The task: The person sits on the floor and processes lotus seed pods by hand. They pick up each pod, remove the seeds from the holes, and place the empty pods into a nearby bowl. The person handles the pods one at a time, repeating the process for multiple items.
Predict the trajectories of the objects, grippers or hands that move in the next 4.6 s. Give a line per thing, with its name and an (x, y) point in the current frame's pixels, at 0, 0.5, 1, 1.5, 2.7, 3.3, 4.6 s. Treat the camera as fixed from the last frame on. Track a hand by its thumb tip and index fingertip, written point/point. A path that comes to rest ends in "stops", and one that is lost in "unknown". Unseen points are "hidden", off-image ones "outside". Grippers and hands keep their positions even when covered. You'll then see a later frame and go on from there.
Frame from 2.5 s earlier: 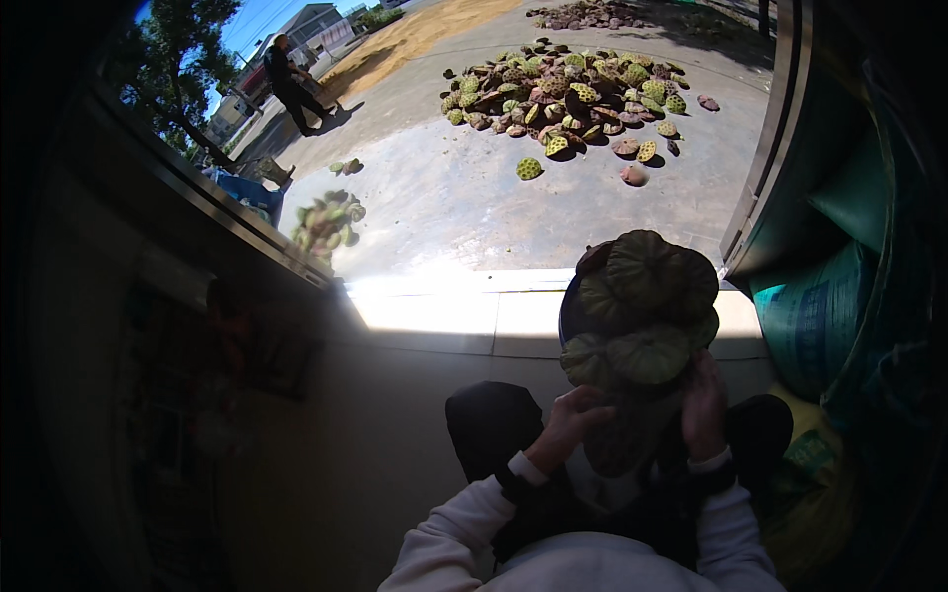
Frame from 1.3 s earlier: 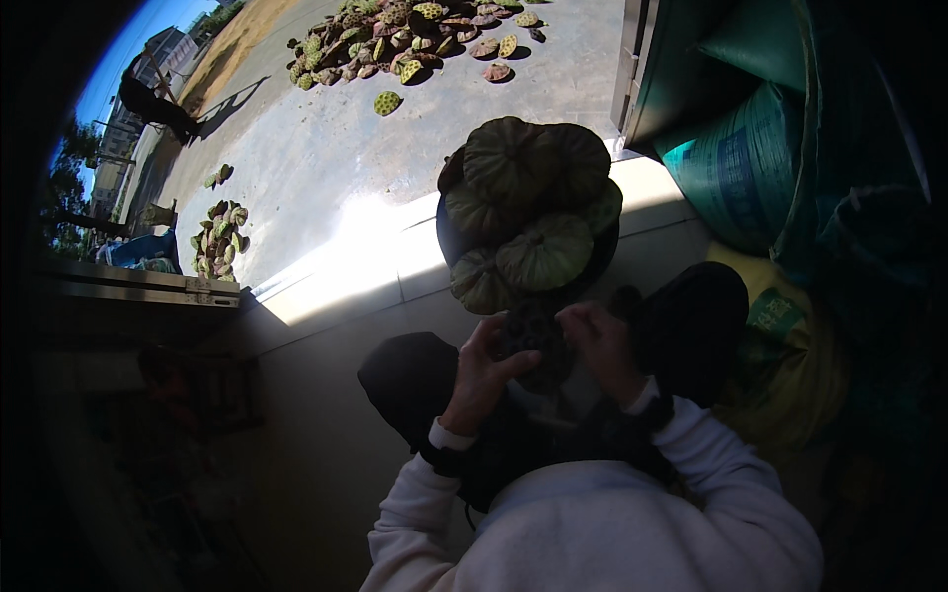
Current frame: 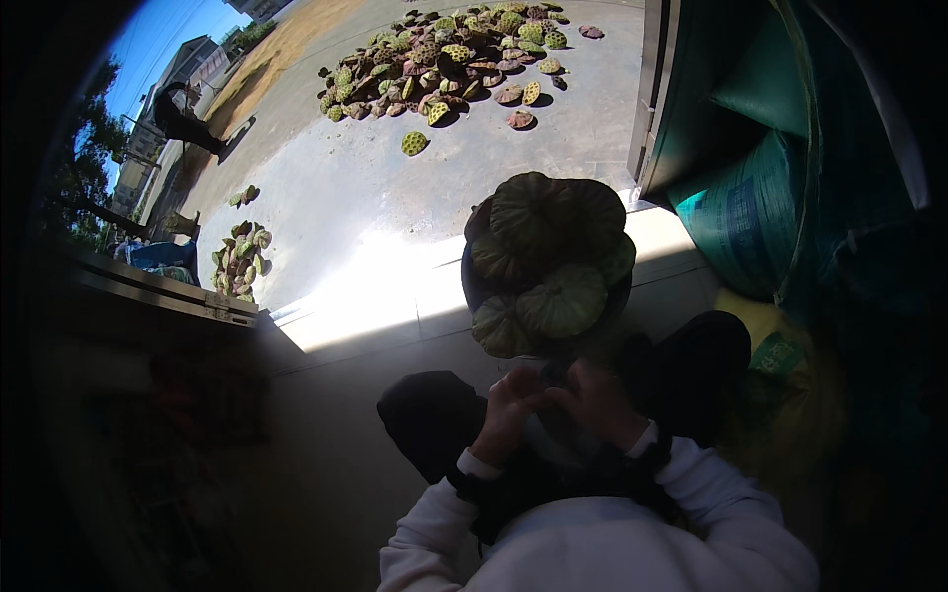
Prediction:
dark purplish-brown lotus pod: (551, 388) (554, 390) (552, 391) (559, 402) (573, 447) hidden hidden
large green lotus pod: (563, 300) (563, 300) (563, 300) (563, 300) (563, 300) (556, 302) (544, 391)
left hand: (550, 398)/(547, 377) (552, 395)/(547, 374) (547, 390)/(545, 368) (555, 406)/(561, 382) (535, 399)/(538, 398) (526, 380)/(529, 373) (521, 363)/(517, 344)
right hand: (552, 390)/(575, 385) (554, 384)/(574, 381) (557, 378)/(570, 376) (560, 378)/(573, 384) (587, 436)/(587, 430) (580, 318)/(555, 291) (570, 343)/(561, 360)

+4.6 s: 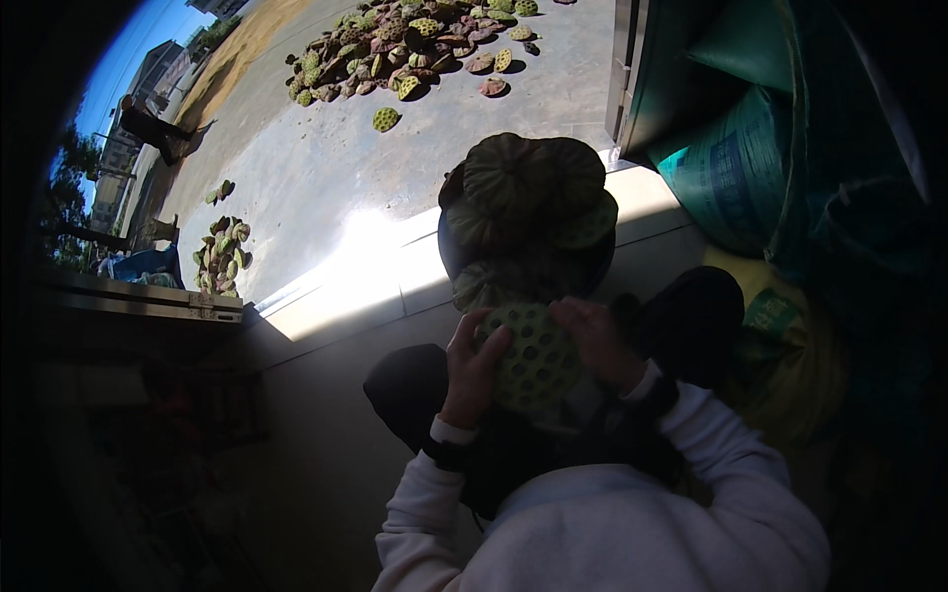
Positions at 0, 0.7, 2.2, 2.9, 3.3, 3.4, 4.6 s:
large green lotus pod: (530, 357) (522, 347) (524, 337) (510, 334) (520, 343) (527, 345) (518, 347)
left hand: (504, 330)/(499, 311) (493, 327)/(487, 306) (513, 349)/(505, 315) (500, 350)/(492, 316) (514, 352)/(503, 319) (514, 350)/(502, 318) (494, 332)/(493, 316)
right hand: (554, 306)/(546, 324) (545, 315)/(556, 305) (551, 283)/(545, 295) (566, 271)/(563, 280) (589, 257)/(572, 257) (557, 284)/(549, 295) (546, 292)/(553, 308)

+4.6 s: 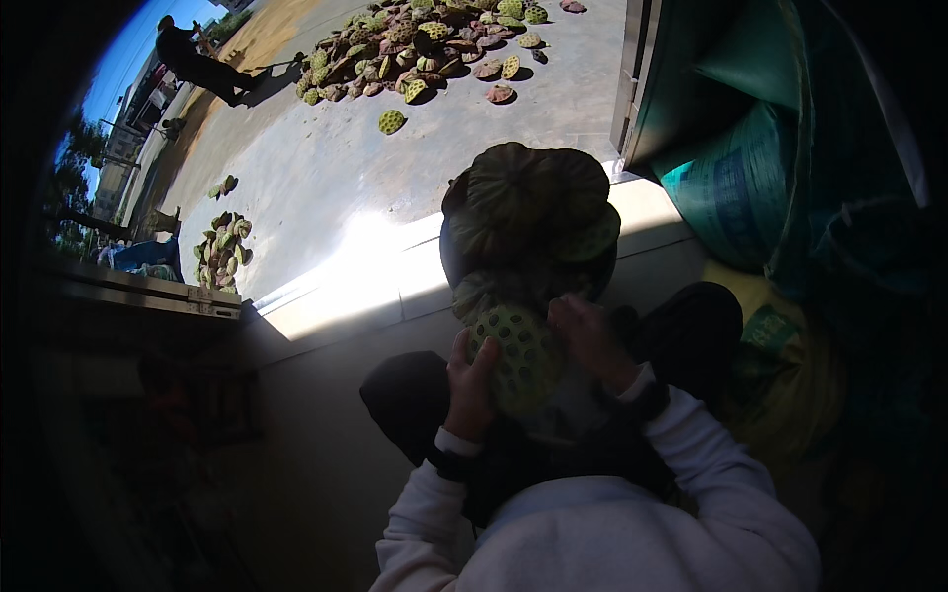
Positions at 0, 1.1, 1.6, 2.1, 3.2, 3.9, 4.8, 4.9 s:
left hand: (494, 342)/(493, 325) (508, 342)/(491, 315) (515, 360)/(503, 327) (505, 354)/(497, 321) (508, 350)/(495, 319) (528, 372)/(508, 331) (515, 357)/(504, 320) (514, 359)/(501, 320)
right hand: (547, 303)/(553, 319) (548, 307)/(543, 312) (550, 306)/(535, 317) (547, 308)/(561, 307) (593, 267)/(579, 278) (551, 313)/(551, 314) (552, 307)/(549, 312) (569, 290)/(571, 299)

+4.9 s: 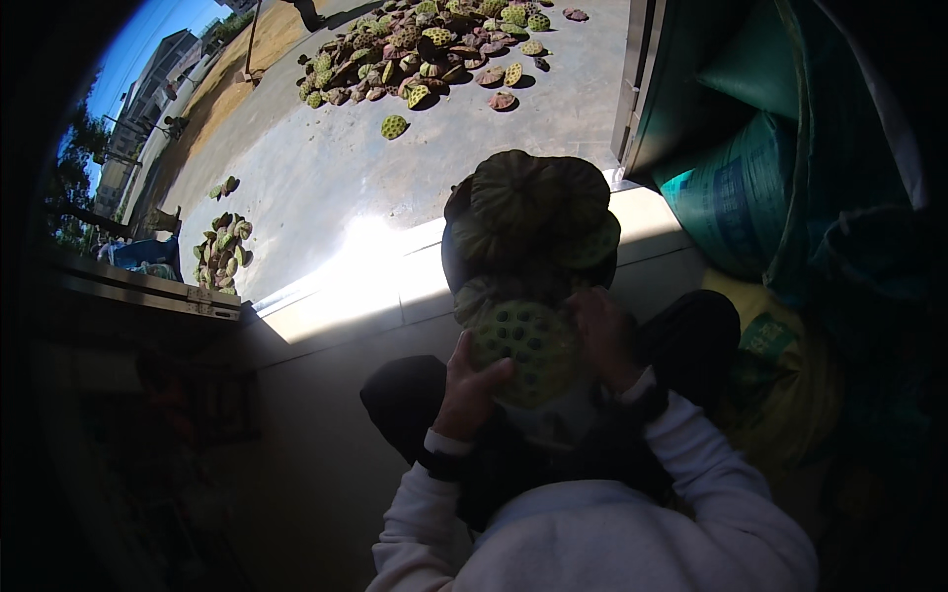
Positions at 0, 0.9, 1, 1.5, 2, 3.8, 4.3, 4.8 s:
large green lotus pod: (523, 352) (521, 363) (528, 363) (535, 355) (535, 356) (524, 340) (540, 381) (529, 353)
left hand: (514, 364)/(502, 326) (519, 368)/(503, 331) (520, 370)/(506, 332) (525, 373)/(512, 336) (517, 369)/(512, 335) (505, 341)/(500, 320) (511, 357)/(518, 345) (496, 352)/(500, 325)
right hand: (569, 297)/(571, 306) (587, 283)/(575, 280) (565, 301)/(562, 291) (558, 309)/(559, 316) (554, 309)/(562, 310) (543, 323)/(538, 313) (542, 345)/(525, 339) (538, 332)/(533, 316)

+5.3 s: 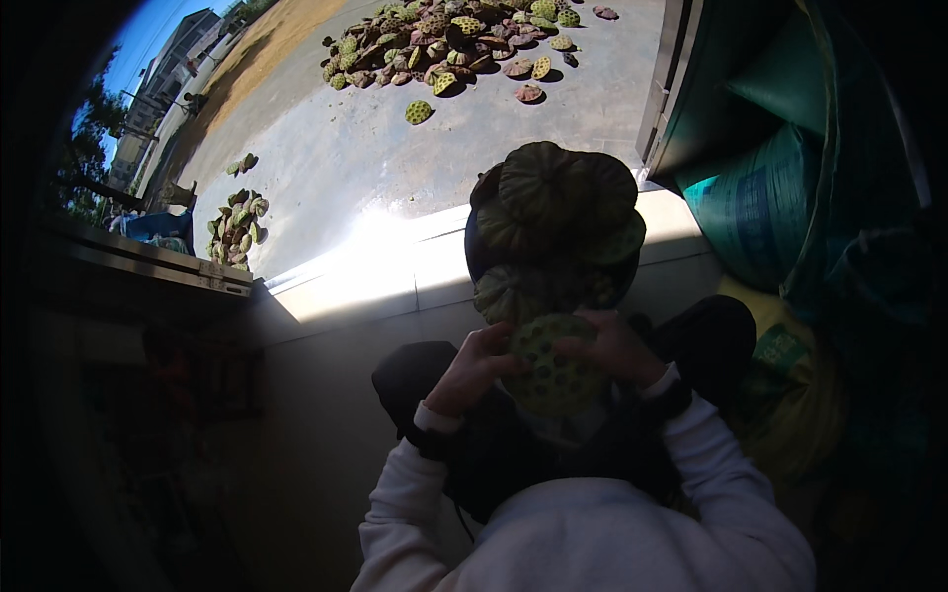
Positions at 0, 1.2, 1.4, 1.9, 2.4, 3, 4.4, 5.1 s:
large green lotus pod: (555, 366) (556, 361) (560, 353) (542, 346) (546, 356) (545, 340) (542, 348) (538, 345)
left hand: (527, 365)/(533, 339) (520, 352)/(537, 329) (517, 333)/(531, 320) (543, 357)/(526, 310) (535, 357)/(531, 313) (534, 347)/(526, 305) (534, 339)/(525, 308) (529, 339)/(521, 311)
right hand: (556, 350)/(558, 329) (571, 324)/(551, 318) (577, 317)/(558, 309) (558, 325)/(556, 314) (560, 319)/(543, 320) (568, 288)/(570, 282) (575, 302)/(572, 300) (630, 259)/(610, 257)

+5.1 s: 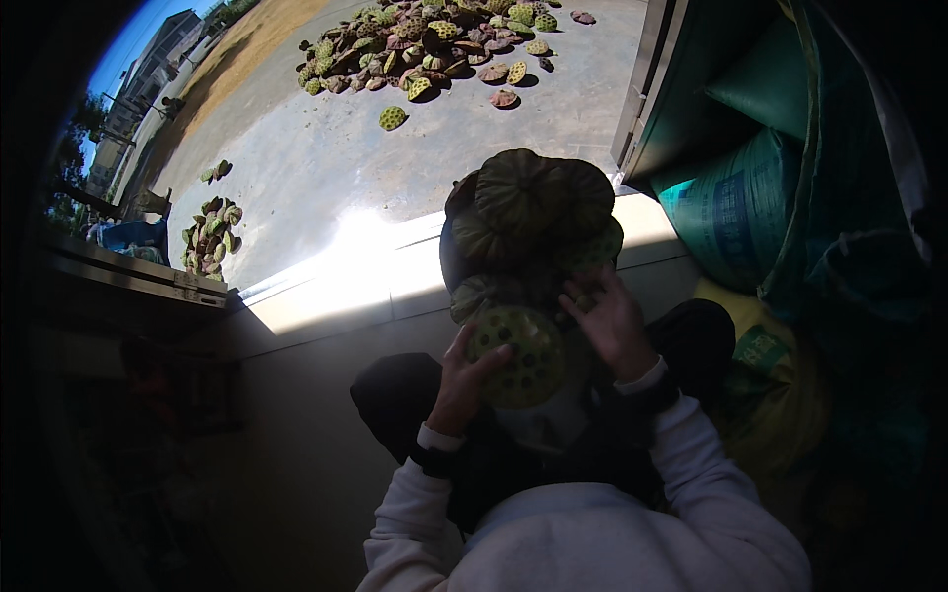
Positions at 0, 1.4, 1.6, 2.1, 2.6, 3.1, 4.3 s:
large green lotus pod: (517, 355) (520, 367) (514, 354) (509, 341) (515, 350) (504, 332) (478, 341)
left hand: (508, 349)/(498, 321) (512, 363)/(499, 327) (510, 351)/(491, 320) (514, 351)/(494, 314) (510, 356)/(509, 316) (495, 327)/(496, 299) (457, 334)/(461, 310)
right hand: (608, 266)/(588, 265) (545, 306)/(544, 323) (540, 320)/(542, 332) (524, 331)/(539, 334) (521, 330)/(537, 341) (569, 306)/(552, 313) (590, 246)/(575, 253)

